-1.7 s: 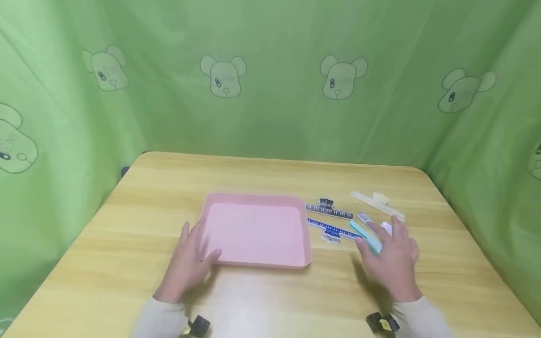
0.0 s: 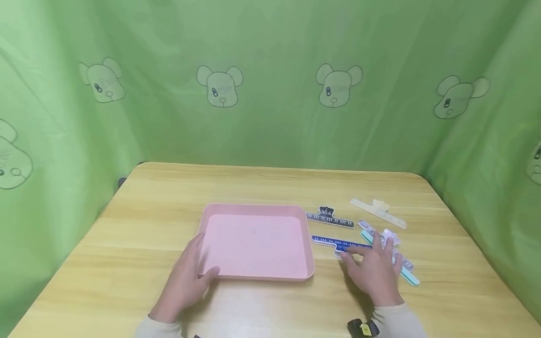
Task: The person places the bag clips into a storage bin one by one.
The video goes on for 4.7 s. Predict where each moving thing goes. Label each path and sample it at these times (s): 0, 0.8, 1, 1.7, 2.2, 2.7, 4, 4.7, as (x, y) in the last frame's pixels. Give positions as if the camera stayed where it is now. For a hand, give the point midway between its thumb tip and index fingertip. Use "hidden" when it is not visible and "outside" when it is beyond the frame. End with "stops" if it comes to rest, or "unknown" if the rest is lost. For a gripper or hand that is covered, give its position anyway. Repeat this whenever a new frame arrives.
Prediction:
blue piano-pattern bag clip: (341, 245) (346, 251) (354, 252) (354, 255) (360, 255) (361, 254) (359, 254) (351, 253)
right hand: (355, 250) (367, 259) (373, 261) (378, 257) (383, 250) (383, 246) (380, 246) (372, 244)

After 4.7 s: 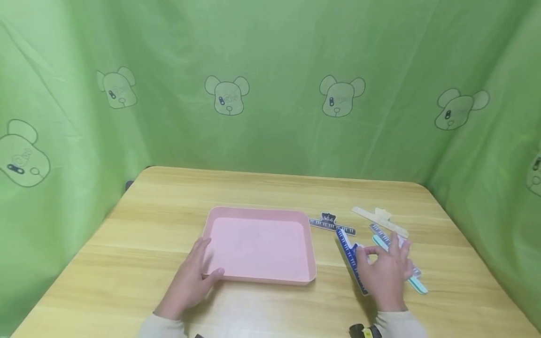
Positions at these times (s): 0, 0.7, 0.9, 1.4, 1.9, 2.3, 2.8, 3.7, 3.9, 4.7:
blue piano-pattern bag clip: (353, 259) (350, 257) (348, 258) (344, 258) (342, 259) (340, 259) (338, 260) (332, 257) (331, 256) (322, 252)

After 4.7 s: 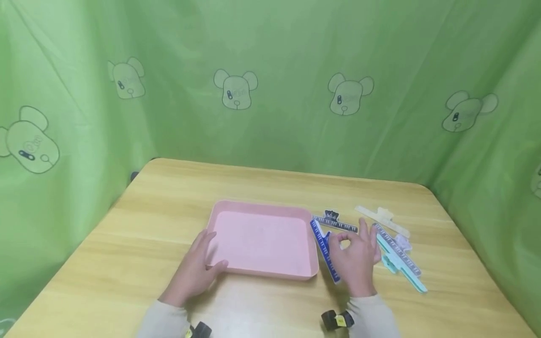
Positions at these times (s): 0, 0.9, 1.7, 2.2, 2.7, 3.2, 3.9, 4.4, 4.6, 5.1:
blue piano-pattern bag clip: (325, 249) hidden (315, 249) (310, 246) (309, 242) (305, 241) (303, 242) (302, 242) (300, 243) (299, 246)

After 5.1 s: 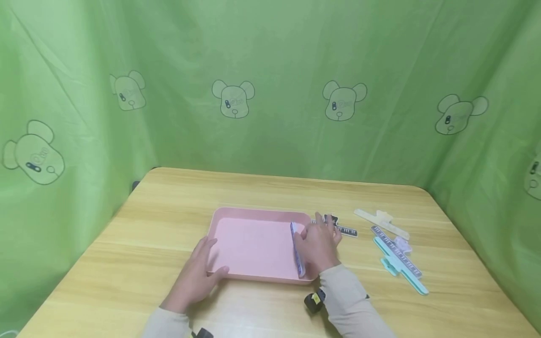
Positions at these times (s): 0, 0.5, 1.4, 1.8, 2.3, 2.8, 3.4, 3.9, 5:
right hand: (312, 238) (313, 240) (318, 240) (319, 241) (323, 237) (327, 236) (338, 234) (346, 236) (368, 229)

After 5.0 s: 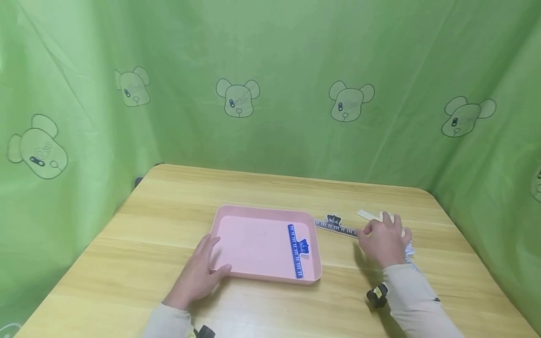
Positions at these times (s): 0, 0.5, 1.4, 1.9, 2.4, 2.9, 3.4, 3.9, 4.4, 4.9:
right hand: (372, 232) (382, 233) (395, 235) (404, 235) (411, 237) (413, 244) (416, 247) (416, 248) (418, 246) (419, 240)

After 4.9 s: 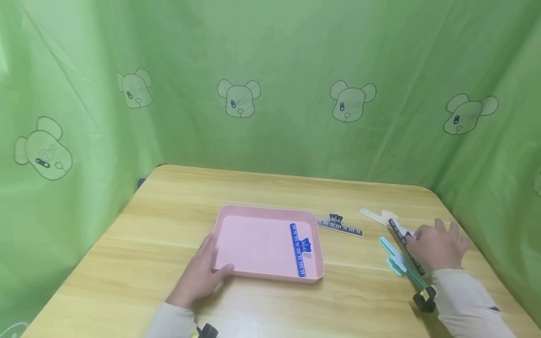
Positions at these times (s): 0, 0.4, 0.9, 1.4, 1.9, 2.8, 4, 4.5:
lavender piano-pattern bag clip: (407, 245) (406, 243) (401, 239) (398, 239) (395, 238) (386, 237) (371, 228) (363, 226)
right hand: (422, 239) (420, 234) (417, 230) (413, 230) (410, 229) (401, 228) (386, 218) (379, 217)

